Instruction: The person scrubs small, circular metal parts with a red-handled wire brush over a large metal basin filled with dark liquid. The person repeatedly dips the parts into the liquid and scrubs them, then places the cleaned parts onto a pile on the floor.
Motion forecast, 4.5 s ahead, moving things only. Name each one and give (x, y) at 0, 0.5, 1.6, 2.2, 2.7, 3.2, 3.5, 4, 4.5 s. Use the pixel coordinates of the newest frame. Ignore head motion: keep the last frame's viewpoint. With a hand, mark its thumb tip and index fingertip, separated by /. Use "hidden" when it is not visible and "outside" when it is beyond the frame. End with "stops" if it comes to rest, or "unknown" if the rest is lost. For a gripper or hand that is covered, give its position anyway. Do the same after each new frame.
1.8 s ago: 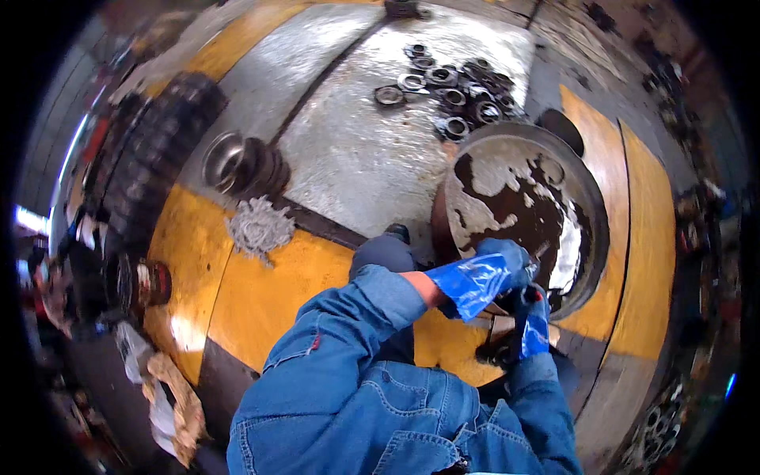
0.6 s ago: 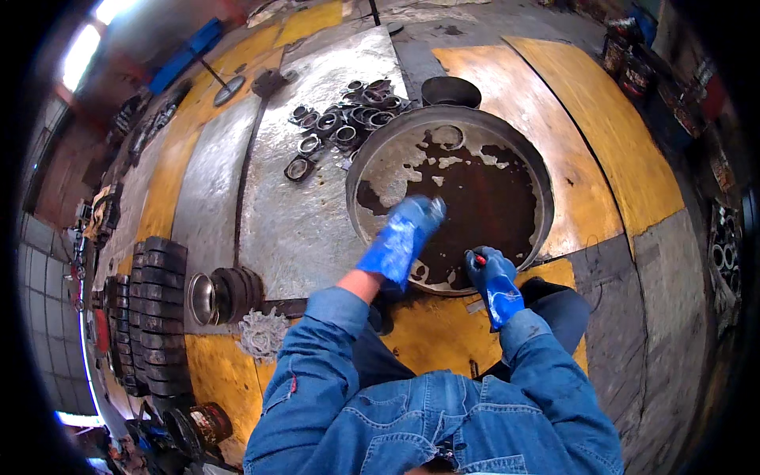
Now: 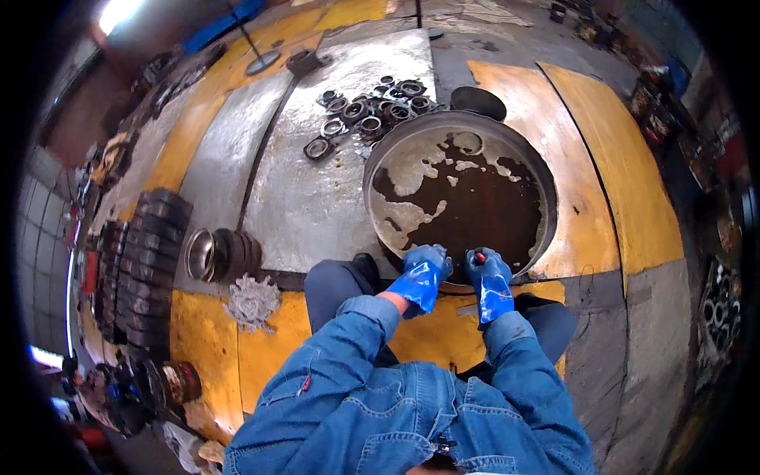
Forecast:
red-handled brush: (479, 258) (484, 257) (492, 254) (493, 253) (494, 253) (498, 253) (497, 249) stops
left hand: (449, 262)/(439, 256) (450, 264)/(442, 252) (453, 261)/(452, 259) (453, 264)/(451, 261) (451, 265)/(448, 262) (454, 266)/(452, 261) (456, 259)/(454, 257) (462, 269)/(458, 259) (455, 254)/(453, 254)

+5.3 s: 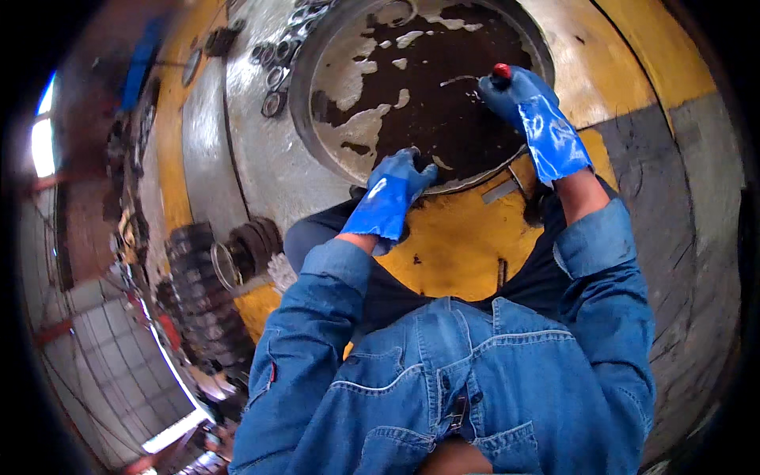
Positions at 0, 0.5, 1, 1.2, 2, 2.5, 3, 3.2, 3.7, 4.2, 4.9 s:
red-handled brush: (500, 78) (481, 101) (476, 113) (491, 106) (514, 108) (477, 107) (478, 91) (475, 91) (431, 77) (437, 83) (413, 111)
circular metal flange part: hidden hidden hidden hidden hidden hidden (410, 79) (428, 71) (397, 127) (401, 138) (395, 148)
left hand: (431, 163)/(412, 153) (345, 89)/(346, 99) (361, 86)/(358, 87) (378, 98)/(378, 99) (395, 107)/(391, 105) (383, 79)/(379, 82) (397, 68)/(397, 68) (404, 63)/(406, 67) (377, 110)/(379, 106) (394, 137)/(390, 125) (377, 106)/(393, 108)
right hand: (484, 79)/(499, 84) (463, 102)/(471, 102) (459, 114)/(465, 111) (460, 111)/(460, 104) (478, 115)/(475, 108) (452, 105)/(457, 104) (463, 93)/(472, 99) (465, 102)/(478, 103) (424, 79)/(424, 85) (421, 81)/(425, 87) (394, 118)/(394, 111)

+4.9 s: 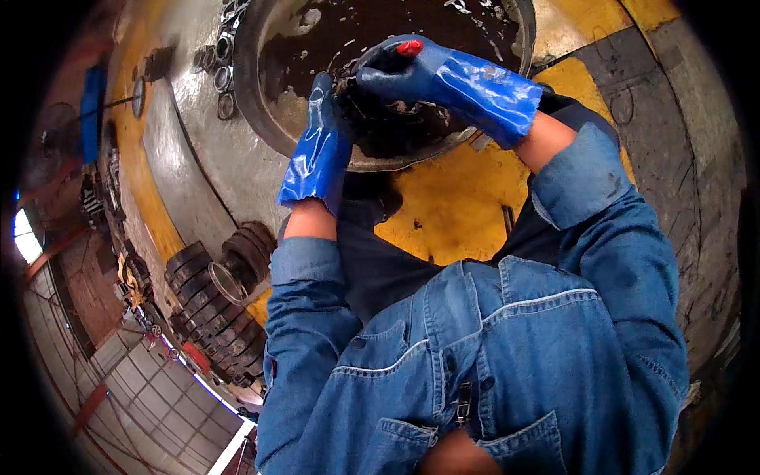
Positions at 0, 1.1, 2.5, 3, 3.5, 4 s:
red-handled brush: (382, 69) (440, 36) (416, 81) (402, 121) (413, 94) (401, 110)
circular metal flange part: (370, 113) (366, 96) (395, 113) (388, 104) (391, 110) (387, 110)
left hand: (340, 72)/(358, 71) (318, 80)/(333, 83) (366, 80)/(360, 99) stops
right hand: (363, 81)/(360, 74) (425, 43)/(435, 44) (404, 84)/(394, 76) (406, 106)/(395, 92) (408, 102)/(396, 102) (413, 117)/(409, 104)

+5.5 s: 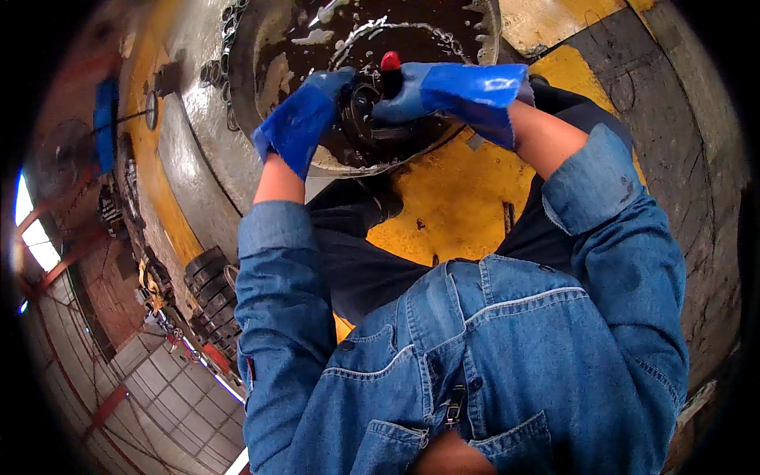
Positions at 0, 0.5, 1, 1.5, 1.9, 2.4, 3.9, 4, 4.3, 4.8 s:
red-handled brush: (391, 97) (390, 90) (394, 90) (383, 101) (395, 64) (370, 90) (365, 55) (361, 58) (386, 77) (401, 39)
circular metal flange part: (360, 113) (362, 111) (364, 117) (359, 108) (348, 111) (358, 124) (354, 112) (355, 114) (327, 98) (346, 100)
left hand: (348, 83)/(355, 87) (357, 79)/(368, 74) (368, 105)/(367, 113) (372, 133)/(358, 122) (317, 102)/(328, 105) (333, 92)/(342, 107) (312, 89)/(325, 96) (312, 89)/(325, 96) (296, 89)/(316, 91) (288, 90)/(307, 85)
right hand: (374, 117)/(375, 112) (370, 109)/(372, 111) (387, 111)/(396, 105) (383, 112)/(387, 101) (385, 74)/(394, 65) (371, 101)/(382, 91) (356, 50)/(347, 62) (349, 53)/(338, 62) (369, 78)/(377, 80) (386, 38)/(387, 51)

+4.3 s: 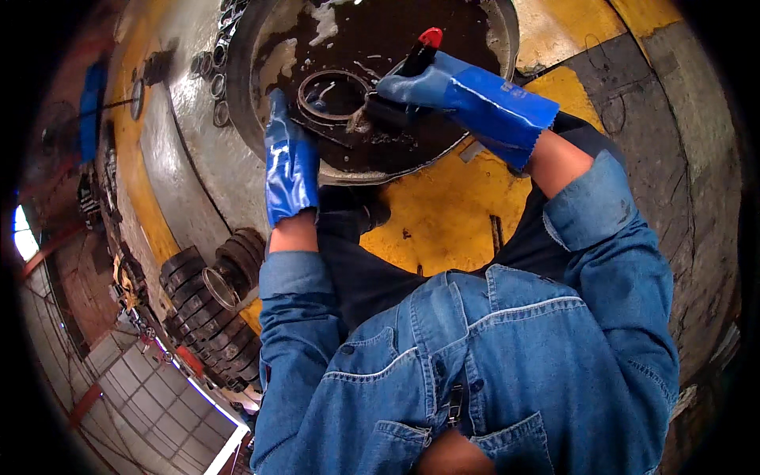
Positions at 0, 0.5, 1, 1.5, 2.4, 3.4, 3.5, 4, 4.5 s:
red-handled brush: (398, 83) (419, 46) (429, 18) (408, 67) (366, 81) (400, 49) (387, 72) (387, 104) (386, 60)
circular metal flange part: (331, 99) (349, 102) (372, 88) (365, 107) (353, 126) (345, 111) (343, 114) (349, 104) (357, 121)
left hand: (301, 85)/(320, 90) (291, 85)/(311, 82) (379, 109)/(368, 81) (361, 109)/(339, 67) (328, 95)/(344, 107) (307, 95)/(320, 113) (309, 90)/(315, 112) (327, 88)/(329, 112) (313, 95)/(331, 105)
right hand: (382, 83)/(388, 86) (405, 43)/(402, 57) (406, 22)/(403, 14) (390, 83)/(398, 84) (363, 76)/(355, 90) (376, 53)/(377, 65) (355, 90)/(356, 79) (376, 102)/(373, 116) (380, 55)/(375, 71)

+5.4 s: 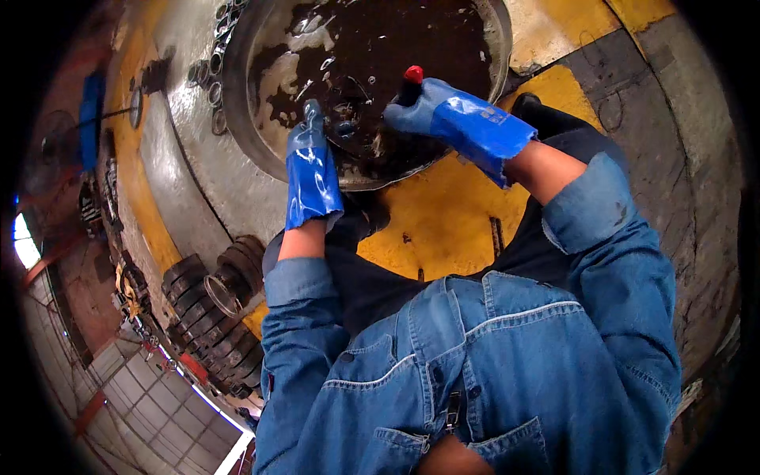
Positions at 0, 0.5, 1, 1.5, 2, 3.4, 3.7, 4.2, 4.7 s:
red-handled brush: (404, 104) (412, 67) (395, 107) (389, 98) (374, 111) (368, 58) (383, 63) (383, 93) (365, 66)
circular metal flange part: (351, 121) (351, 116) (343, 119) (346, 122) (354, 137) (339, 114) (338, 111) (339, 119) (333, 120)
left hand: (313, 104)/(341, 107) (307, 98)/(323, 107) (305, 98)/(326, 113) (349, 72)/(356, 88) (358, 95)/(359, 114) (326, 120)/(332, 112) (333, 120)/(333, 114) (336, 118)/(331, 110) (335, 118)/(338, 110)
right hand: (388, 113)/(403, 117) (400, 63)/(406, 73) (383, 113)/(383, 123) (372, 112)/(370, 110) (369, 136)/(374, 125) (355, 57)/(350, 65) (370, 80)/(373, 81) (367, 99)/(369, 106) (366, 70)/(351, 64)

